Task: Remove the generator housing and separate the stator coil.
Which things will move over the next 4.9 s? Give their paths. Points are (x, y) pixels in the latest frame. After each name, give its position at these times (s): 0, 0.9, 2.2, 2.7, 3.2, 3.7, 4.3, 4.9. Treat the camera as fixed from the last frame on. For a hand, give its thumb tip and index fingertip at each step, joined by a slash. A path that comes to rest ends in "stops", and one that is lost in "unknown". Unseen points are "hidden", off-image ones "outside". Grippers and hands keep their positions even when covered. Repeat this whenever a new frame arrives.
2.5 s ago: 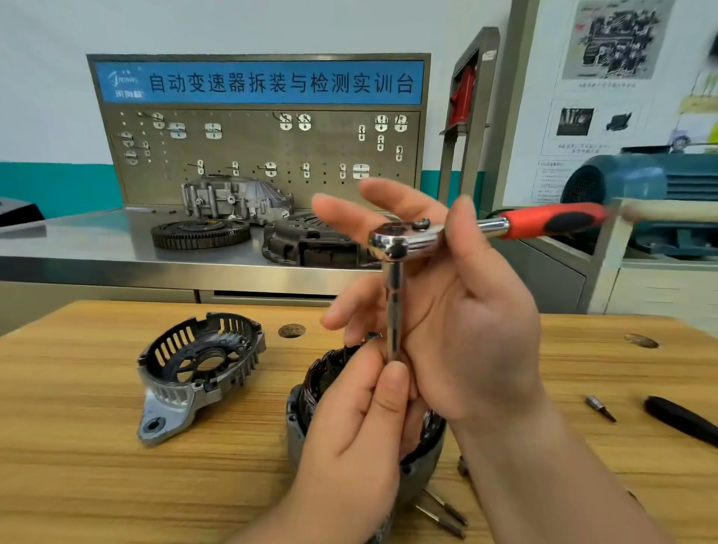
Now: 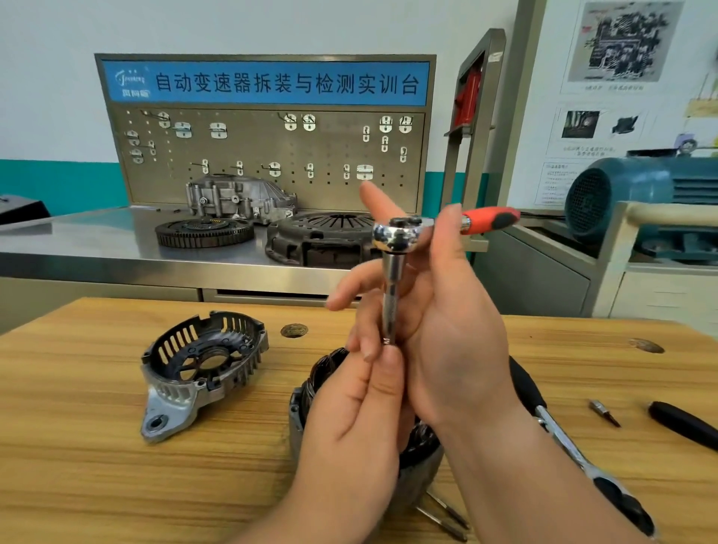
red-handled ratchet wrench with extension bar: (463, 223) (495, 258) (501, 238) (514, 244) (501, 263) (492, 294) (497, 266) (513, 286)
left hand: (390, 326)/(439, 367) (405, 357)/(423, 340) (417, 357)/(436, 355) (422, 344)/(439, 336) (411, 347)/(442, 367) (410, 359)/(435, 379) (403, 358)/(431, 372) (410, 363)/(435, 382)
right hand: (448, 220)/(343, 199) (424, 222)/(370, 157) (470, 230)/(338, 214) unknown

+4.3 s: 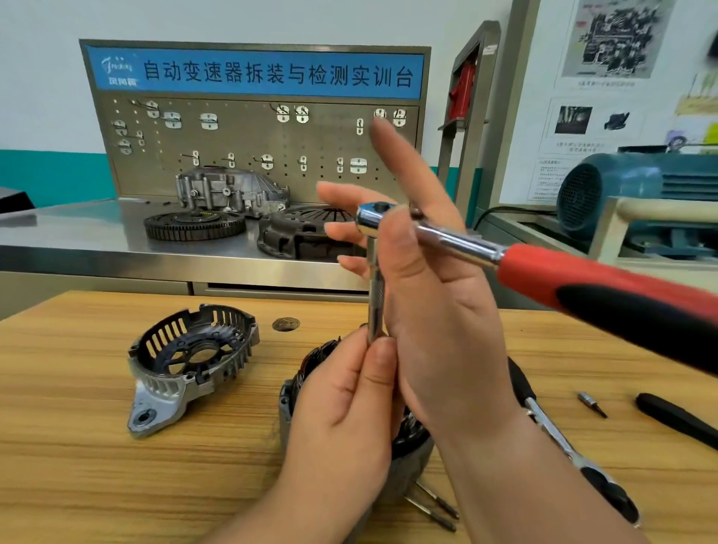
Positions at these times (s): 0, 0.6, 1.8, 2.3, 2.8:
red-handled ratchet wrench with extension bar: (488, 255) (504, 275) (431, 266) (465, 293) (501, 292)
right hand: (377, 218)/(344, 176) (693, 410)/(290, 294) unknown

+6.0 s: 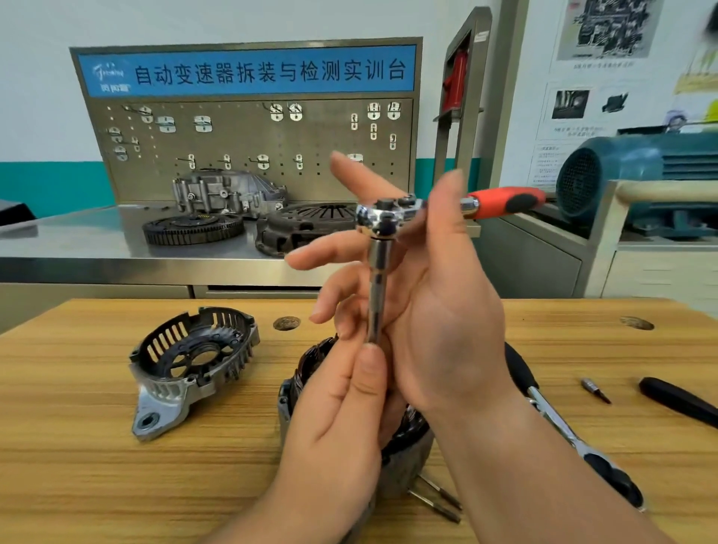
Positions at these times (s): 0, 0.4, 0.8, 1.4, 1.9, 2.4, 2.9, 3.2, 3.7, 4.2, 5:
red-handled ratchet wrench with extension bar: (469, 205) (496, 226) (491, 249) (485, 256) (500, 242) (502, 221) (480, 211) (500, 248) (508, 268) (513, 236) (496, 217)
left hand: (392, 346)/(422, 356) (384, 340)/(418, 356) (400, 345)/(426, 342) (394, 353)/(426, 355) (410, 333)/(428, 346) (390, 350)/(420, 351) (409, 347)/(435, 357) (396, 352)/(427, 354) (395, 359)/(418, 378) (391, 354)/(413, 377) (395, 357)/(422, 373)
right hand: (438, 176)/(318, 162) (378, 196)/(351, 130) (367, 208)/(349, 158) (373, 170)/(295, 221) (363, 215)/(345, 155) (357, 181)/(320, 147) (441, 186)/(335, 143) (371, 152)/(281, 186) (439, 192)/(317, 277) (405, 162)/(321, 157) (442, 182)/(327, 153)

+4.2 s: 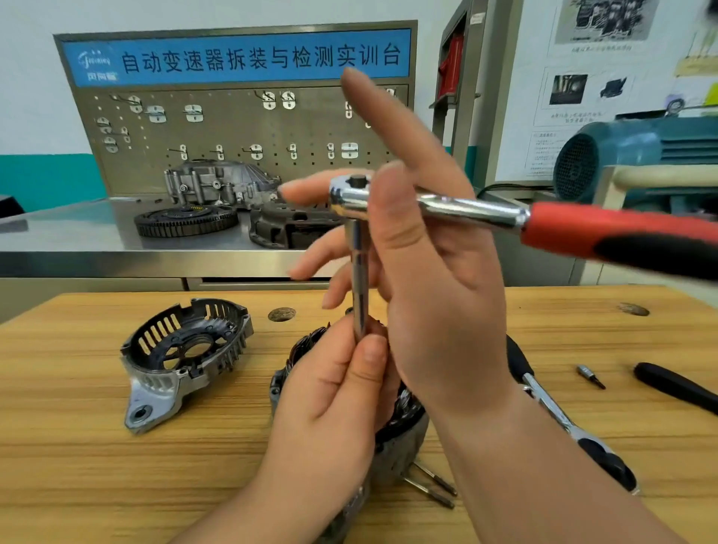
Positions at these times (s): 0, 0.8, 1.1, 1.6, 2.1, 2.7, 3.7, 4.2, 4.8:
red-handled ratchet wrench with extension bar: (505, 215) (486, 196) (504, 225) (484, 190) (468, 186) (495, 205) (448, 176) (450, 184) (446, 185)
left hand: (380, 341)/(404, 364) (384, 344)/(413, 360) (389, 349)/(409, 358) (386, 340)/(413, 354) (383, 341)/(412, 366) (378, 338)/(402, 340) (386, 342)/(425, 322) (377, 336)/(407, 301) (375, 339)/(415, 347)
right hand: (389, 137)/(302, 135) (430, 158)/(310, 131) (380, 149)/(279, 154) (391, 160)/(332, 113) (395, 151)/(321, 117) (370, 173)/(323, 131) (416, 145)/(291, 160) (407, 162)/(293, 162) (413, 166)/(315, 145)

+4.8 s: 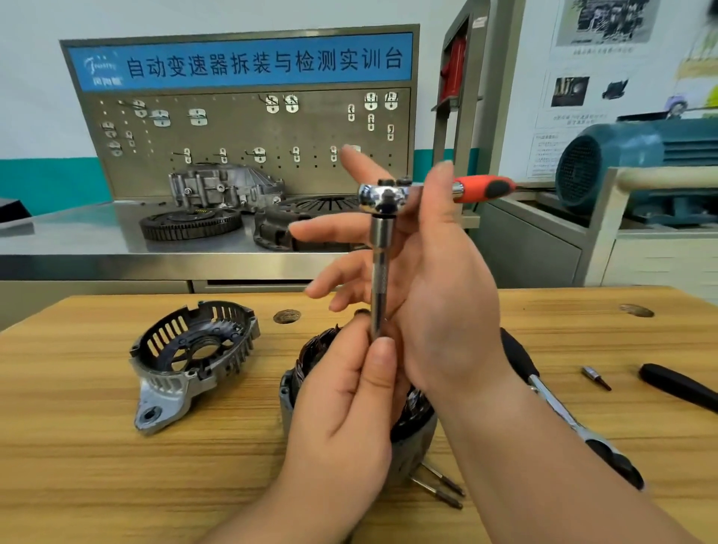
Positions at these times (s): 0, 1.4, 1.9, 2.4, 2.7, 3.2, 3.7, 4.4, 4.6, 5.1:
red-handled ratchet wrench with extension bar: (458, 190) (491, 213) (475, 225) (490, 193) (454, 185) (497, 200) (508, 202) (453, 183) (511, 223) (504, 215)
left hand: (388, 340)/(427, 348) (386, 337)/(402, 364) (387, 336)/(406, 370) (389, 336)/(413, 361) (404, 344)/(424, 376) (399, 340)/(426, 352) (412, 335)/(426, 361) (388, 344)/(417, 369) (392, 341)/(409, 374) (396, 331)/(411, 361)
right hand: (426, 172)/(329, 151) (382, 182)/(348, 137) (363, 197)/(352, 160) (384, 175)/(337, 118) (412, 163)/(321, 164) (398, 165)/(339, 125) (393, 171)/(333, 127) (418, 165)/(313, 149) (368, 179)/(338, 154) (376, 187)/(321, 160)

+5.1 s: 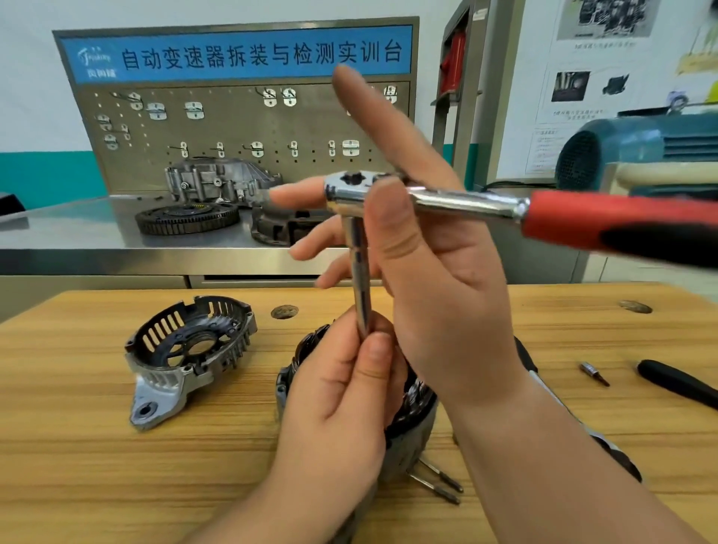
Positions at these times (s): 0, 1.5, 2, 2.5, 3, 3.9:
red-handled ratchet wrench with extension bar: (505, 206) (459, 174) (451, 176) (452, 179) (435, 170) (458, 181)
left hand: (393, 325)/(408, 356) (393, 325)/(416, 349) (382, 335)/(412, 359) (383, 339)/(412, 359) (401, 331)/(423, 350) (384, 336)/(418, 362)
right hand: (372, 176)/(316, 149) (384, 159)/(327, 116) (398, 156)/(325, 128) (405, 157)/(318, 136) (397, 157)/(309, 145) (409, 148)/(302, 154)

